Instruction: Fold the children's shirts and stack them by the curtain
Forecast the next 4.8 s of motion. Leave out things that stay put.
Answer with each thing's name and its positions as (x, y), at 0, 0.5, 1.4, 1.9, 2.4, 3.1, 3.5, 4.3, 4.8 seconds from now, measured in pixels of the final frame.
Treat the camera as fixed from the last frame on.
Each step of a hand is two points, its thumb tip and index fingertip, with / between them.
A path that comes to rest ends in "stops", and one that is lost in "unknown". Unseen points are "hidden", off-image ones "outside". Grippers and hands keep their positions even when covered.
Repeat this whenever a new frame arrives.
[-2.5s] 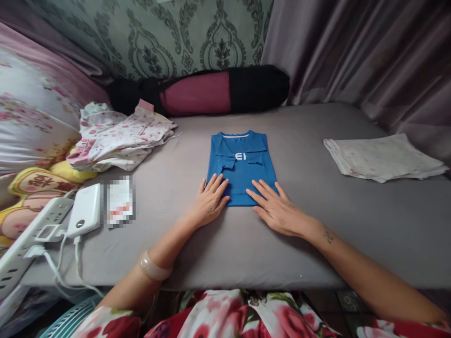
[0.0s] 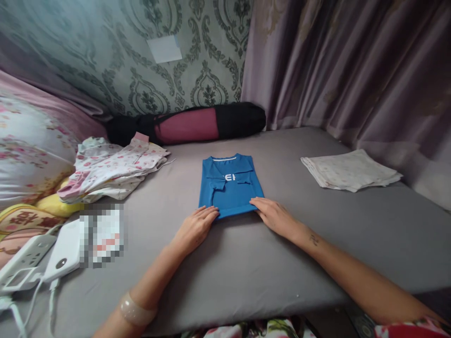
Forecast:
blue children's shirt: (230, 185) (230, 187) (235, 203) (233, 197) (233, 192) (232, 185) stops
left hand: (212, 221)/(221, 215) (199, 219)/(214, 212) (198, 239)/(211, 233) (204, 210)/(203, 212) (201, 188)/(204, 191) (203, 175)/(205, 175) (203, 173)/(205, 173) (204, 173)/(205, 174) (223, 177)/(218, 171)
right hand: (261, 209)/(248, 203) (274, 211)/(250, 204) (280, 232)/(262, 229) (264, 205)/(262, 205) (261, 184)/(262, 190) (255, 170)/(256, 171) (254, 168)/(255, 170) (254, 167)/(256, 170) (237, 173)/(237, 167)

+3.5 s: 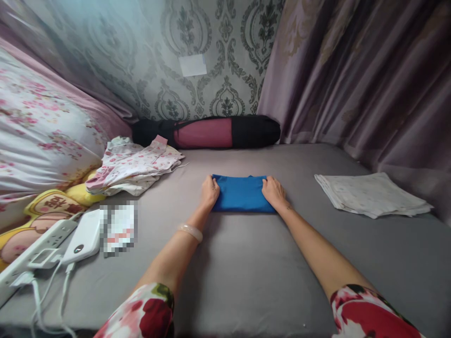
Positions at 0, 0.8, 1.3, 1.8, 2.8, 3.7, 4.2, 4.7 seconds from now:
left hand: (214, 179)/(216, 180) (214, 180)/(216, 181) (233, 186)/(228, 179) (237, 192)/(231, 183) (236, 188)/(234, 180) (232, 187)/(226, 179) (226, 184)/(218, 177) (230, 184)/(222, 177)
right hand: (265, 180)/(265, 182) (265, 179)/(266, 182) (247, 183)/(248, 177) (240, 193)/(239, 182) (238, 191)/(237, 181) (244, 189)/(245, 179) (255, 185)/(260, 177) (250, 185)/(256, 177)

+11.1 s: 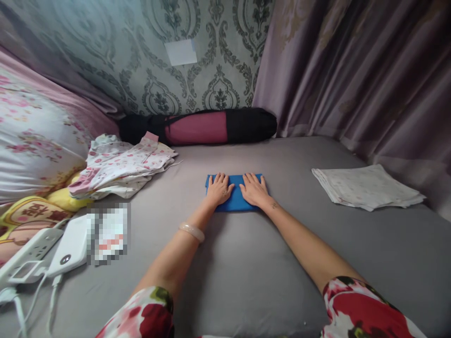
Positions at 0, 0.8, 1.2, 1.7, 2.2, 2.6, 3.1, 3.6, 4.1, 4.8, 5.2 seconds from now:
blue children's shirt: (237, 192) (238, 193) (238, 192) (239, 190) (240, 173) (239, 169) (238, 184) (238, 191) stops
left hand: (233, 183)/(229, 176) (215, 177)/(216, 175) (215, 175)/(216, 173) (212, 176)/(214, 173) (211, 160)/(213, 155) (206, 164)/(213, 161) (208, 189)/(217, 184) (209, 205)/(223, 203) (231, 188)/(231, 183) (237, 187)/(235, 180) (236, 184)/(236, 179)
right hand: (241, 183)/(242, 176) (253, 176)/(253, 175) (255, 175)/(253, 174) (260, 174)/(255, 173) (268, 159)/(262, 158) (267, 164)/(261, 163) (269, 190)/(262, 188) (270, 204)/(254, 201) (248, 190)/(241, 183) (239, 189)/(237, 180) (238, 185)/(237, 180)

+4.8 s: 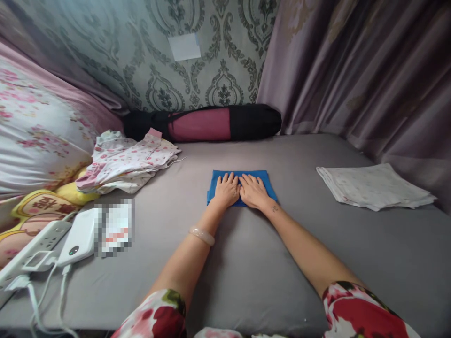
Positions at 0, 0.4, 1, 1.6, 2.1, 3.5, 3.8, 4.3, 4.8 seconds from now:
left hand: (239, 185)/(238, 177) (239, 182)/(239, 177) (238, 183)/(239, 173) (240, 181)/(241, 174) (235, 179)/(229, 170) (225, 177)/(220, 171) (231, 179)/(224, 171) (232, 179)/(224, 171) unknown
right hand: (242, 187)/(240, 178) (241, 183)/(240, 178) (240, 184)/(238, 174) (243, 183)/(241, 174) (249, 181)/(250, 170) (256, 179)/(260, 170) (253, 180)/(257, 170) (252, 180)/(256, 170) (246, 184)/(249, 173)

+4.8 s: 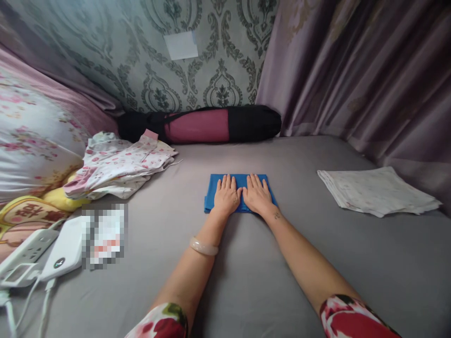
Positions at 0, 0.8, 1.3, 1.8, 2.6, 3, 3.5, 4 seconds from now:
right hand: (245, 188)/(248, 176) (229, 187)/(234, 176) (218, 183)/(225, 173) (216, 185)/(223, 174) (205, 187)/(209, 177) (225, 183)/(228, 173) unknown

